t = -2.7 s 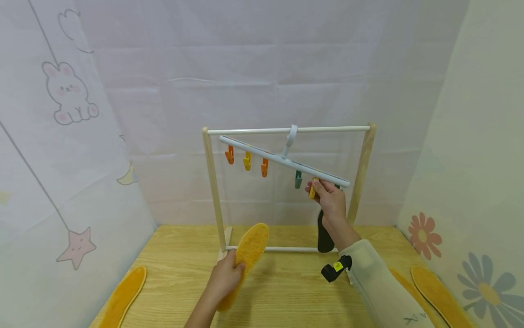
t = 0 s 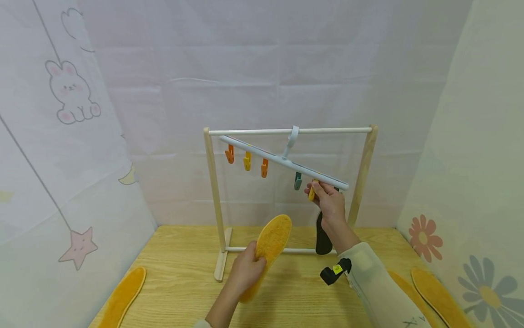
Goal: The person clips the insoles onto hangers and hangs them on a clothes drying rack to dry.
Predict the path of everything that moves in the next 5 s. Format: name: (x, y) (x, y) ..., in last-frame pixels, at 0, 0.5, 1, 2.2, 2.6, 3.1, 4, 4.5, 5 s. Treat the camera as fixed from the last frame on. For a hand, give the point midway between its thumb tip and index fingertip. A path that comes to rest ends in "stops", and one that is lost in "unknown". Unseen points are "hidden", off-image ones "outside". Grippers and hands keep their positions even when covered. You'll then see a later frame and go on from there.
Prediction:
yellow fleece insole: (268, 254) (271, 254) (275, 253) (284, 249) (287, 247) (290, 244) (292, 243) (295, 240) (296, 238)
left hand: (269, 256) (271, 257) (276, 255) (286, 250) (289, 248) (292, 245) (294, 243) (297, 241) (298, 240)

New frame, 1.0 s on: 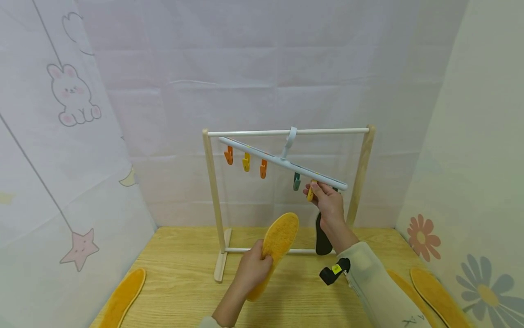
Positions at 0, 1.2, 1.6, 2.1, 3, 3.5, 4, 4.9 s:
yellow fleece insole: (274, 252) (283, 248) (286, 246) (289, 243) (291, 243) (293, 240) stops
left hand: (275, 255) (285, 250) (288, 248) (291, 245) (293, 243) (296, 241) (297, 239) (299, 237)

